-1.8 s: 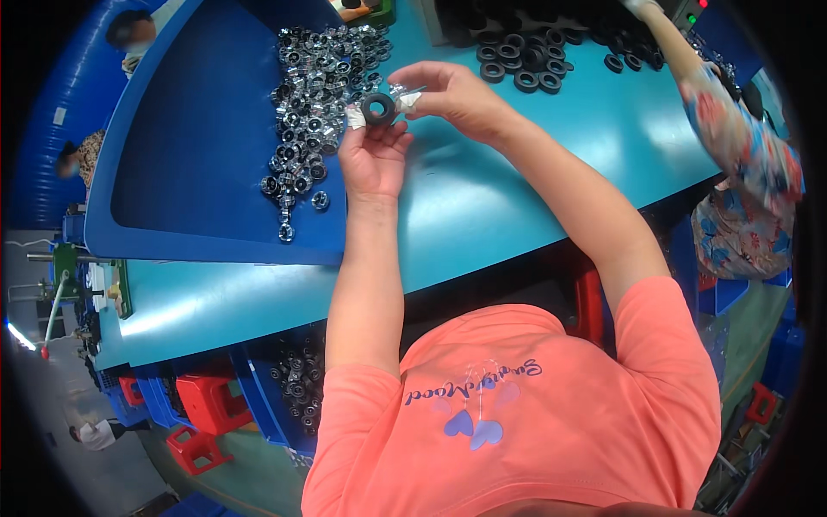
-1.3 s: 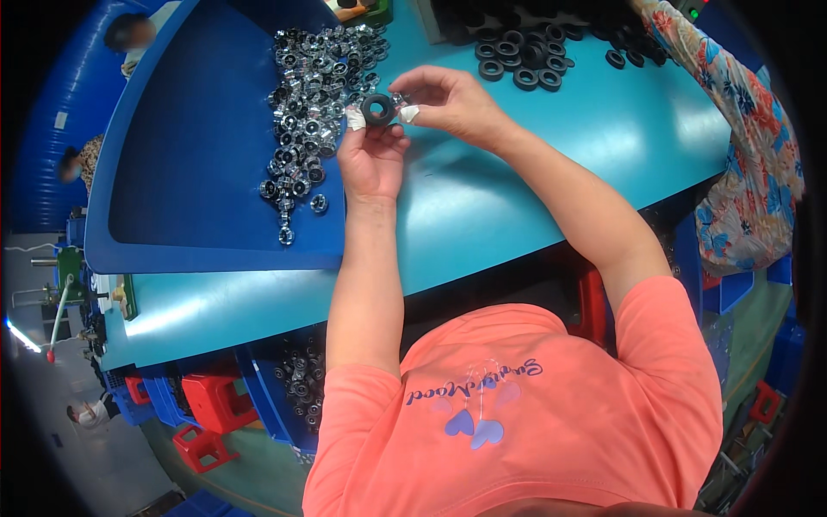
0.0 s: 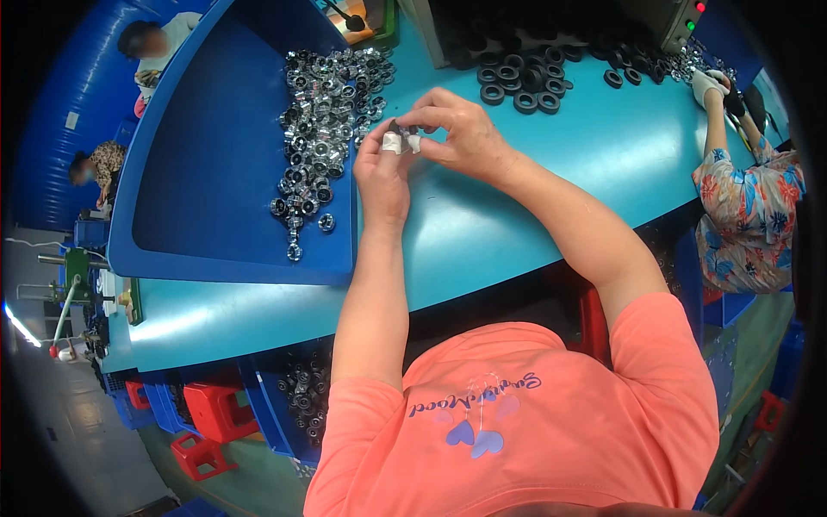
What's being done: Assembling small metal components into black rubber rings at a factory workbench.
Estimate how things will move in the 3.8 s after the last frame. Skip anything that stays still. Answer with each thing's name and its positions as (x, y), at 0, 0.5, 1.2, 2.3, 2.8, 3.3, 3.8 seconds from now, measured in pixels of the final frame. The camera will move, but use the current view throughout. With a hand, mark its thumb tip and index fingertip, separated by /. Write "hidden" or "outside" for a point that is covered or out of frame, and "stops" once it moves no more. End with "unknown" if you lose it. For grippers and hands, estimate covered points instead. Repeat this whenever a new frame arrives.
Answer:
chrome metal hub: (408, 132) (397, 136) (396, 135) (396, 143) (401, 139) (405, 138) (409, 138)
left hand: (393, 135)/(395, 121) (386, 135)/(390, 123) (397, 134)/(392, 121) (396, 140)/(395, 131) (400, 137)/(401, 123) (393, 140)/(395, 125) (416, 149)/(403, 119)

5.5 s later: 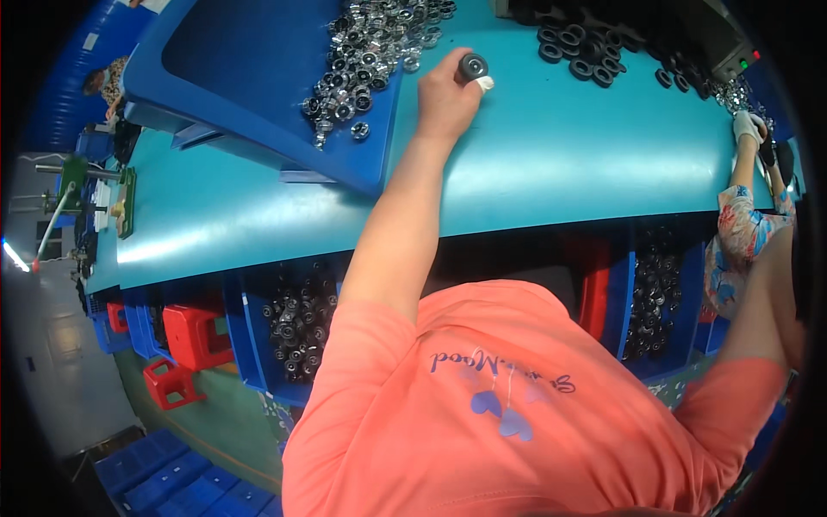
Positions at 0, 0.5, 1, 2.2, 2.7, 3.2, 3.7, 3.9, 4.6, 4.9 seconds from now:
black rubber ring: (473, 67) (462, 71) (471, 75) (465, 68) (505, 123) hidden hidden hidden hidden hidden
chrome metal hub: (474, 66) (465, 71) (474, 73) (469, 67) (507, 122) hidden hidden hidden hidden hidden
black rubber ring: hidden hidden hidden hidden hidden hidden (469, 53) (464, 62) (434, 57) (426, 58)
left hand: (488, 83)/(476, 61) (482, 85)/(469, 59) (486, 93)/(473, 64) (485, 84)/(465, 57) (513, 151)/(494, 110) (302, 341)/(284, 326) (491, 96)/(460, 42) (481, 80)/(454, 41) (456, 66)/(432, 38) (450, 67)/(426, 40)

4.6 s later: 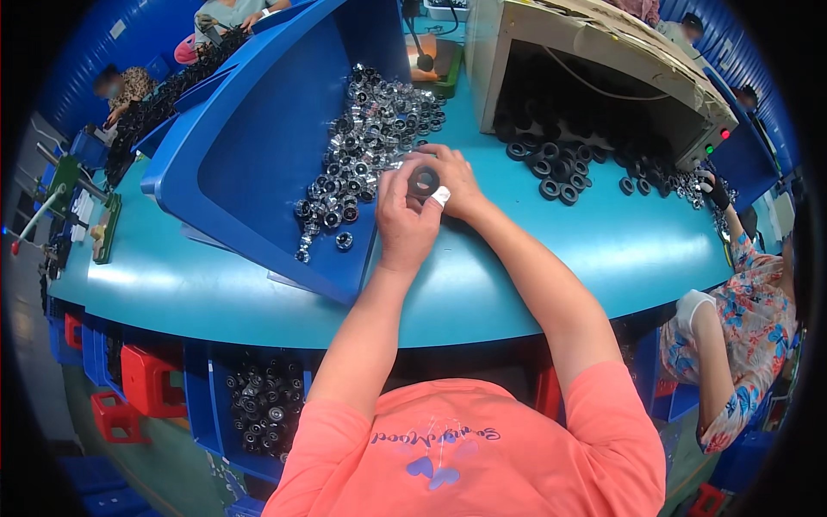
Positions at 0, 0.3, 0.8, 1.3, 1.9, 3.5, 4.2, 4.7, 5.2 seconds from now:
black rubber ring: (424, 181) (416, 179) (407, 180) (414, 180) (437, 180) (436, 190) stops
chrome metal hub: hidden hidden hidden (452, 167) (460, 178) (450, 195) (438, 196) stops
left hand: (442, 192)/(425, 162) (436, 191)/(419, 159) (425, 196)/(411, 159) (414, 195)/(408, 159) (436, 194)/(426, 158) (445, 196)/(447, 178) (440, 191)/(445, 182) (437, 189)/(440, 176) (432, 190)/(431, 178)
right hand: (420, 185)/(413, 161) (419, 181)/(416, 164) (415, 175)/(416, 161) (449, 180)/(450, 159) (461, 193)/(461, 171) (449, 204)/(452, 191) (444, 208)/(441, 184) (448, 201)/(446, 181) (444, 205)/(440, 184)

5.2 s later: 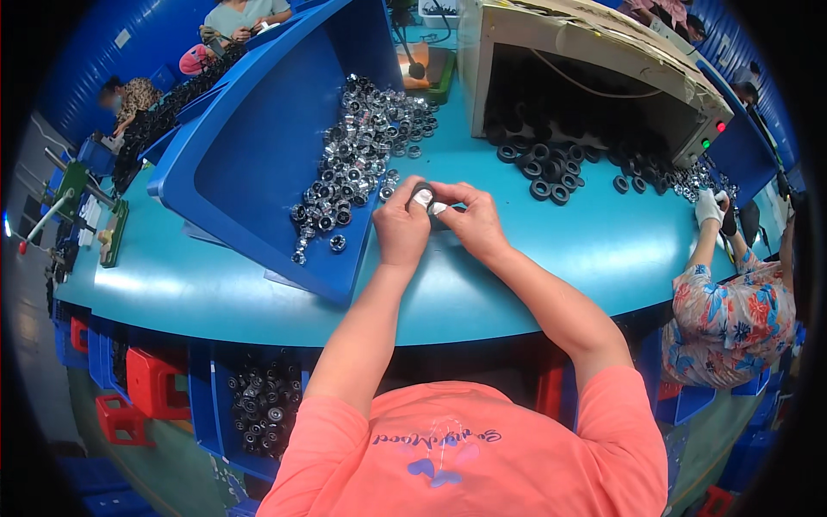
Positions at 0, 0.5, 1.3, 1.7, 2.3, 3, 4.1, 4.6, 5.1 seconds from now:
black rubber ring: (423, 195) (424, 198) (434, 203) (431, 192) (430, 193) (429, 203) (400, 271) (412, 253) hidden
chrome metal hub: (424, 196) hidden hidden (432, 191) (430, 193) (430, 203) (401, 272) (415, 253) hidden
left hand: (421, 193)/(420, 182) (419, 196)/(420, 182) (434, 214)/(435, 182) (442, 206)/(433, 174) (441, 205)/(432, 181) (414, 192)/(431, 193) (414, 288)/(402, 251) (427, 276)/(416, 239) (269, 420)/(255, 397)
right hand: (433, 208)/(429, 188) (432, 208)/(428, 191) (440, 199)/(432, 188) (447, 197)/(432, 181) (450, 193)/(434, 184) (437, 208)/(431, 207) (422, 258)/(403, 242) (423, 247)/(405, 233) (456, 197)/(453, 184)

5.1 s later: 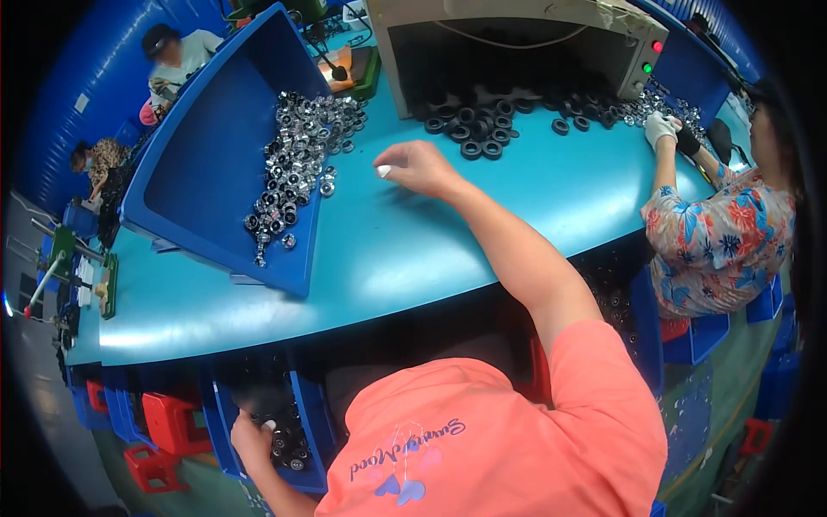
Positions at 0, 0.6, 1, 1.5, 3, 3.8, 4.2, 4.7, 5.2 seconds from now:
black rubber ring: (472, 150) (451, 147) (354, 177) (350, 177) (335, 182) (353, 175) (347, 172) stops
left hand: (268, 421)/(252, 401) (412, 208)/(408, 186) (364, 184)/(350, 163) (367, 183)/(343, 165) (315, 185)/(337, 167) (366, 186)/(348, 163) (353, 185)/(341, 158) (351, 187)/(337, 163) (353, 185)/(345, 163)
right hand: (383, 174)/(381, 164) (462, 163)/(460, 139) (381, 188)/(359, 166) (334, 192)/(330, 179) (354, 171)/(347, 165) (369, 173)/(362, 162) (368, 177)/(362, 157) (361, 184)/(357, 160) (359, 184)/(354, 165)

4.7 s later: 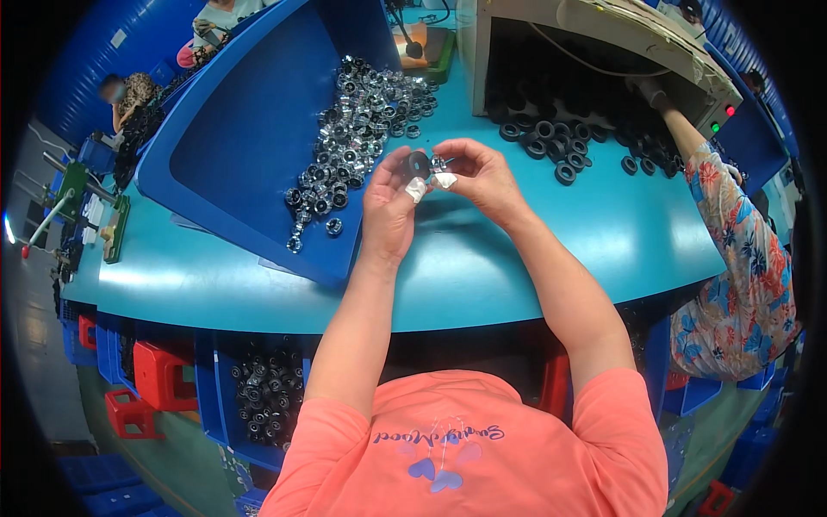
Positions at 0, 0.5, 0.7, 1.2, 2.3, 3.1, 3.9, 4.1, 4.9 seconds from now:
black rubber ring: (417, 165) (416, 167) (416, 165) (411, 170) (418, 171) (426, 175) (421, 182) (393, 293) hidden
chrome metal hub: (438, 164) (430, 170) (429, 168) (426, 170) (418, 175) (430, 175) (422, 182) (397, 288) hidden
left hand: (422, 183)/(408, 151) (423, 182)/(416, 152) (419, 179)/(412, 152) (425, 179)/(416, 153) (417, 173)/(421, 158) (433, 189)/(418, 154) (439, 198)/(423, 172) (397, 285)/(376, 252) (452, 277)/(455, 255)
right hand: (435, 183)/(433, 154) (432, 182)/(431, 159) (430, 182)/(431, 159) (433, 183)/(430, 160) (432, 185)/(420, 161) (431, 178)/(428, 166) (436, 170)/(423, 176) (436, 171)/(432, 168) (534, 180)/(546, 154)

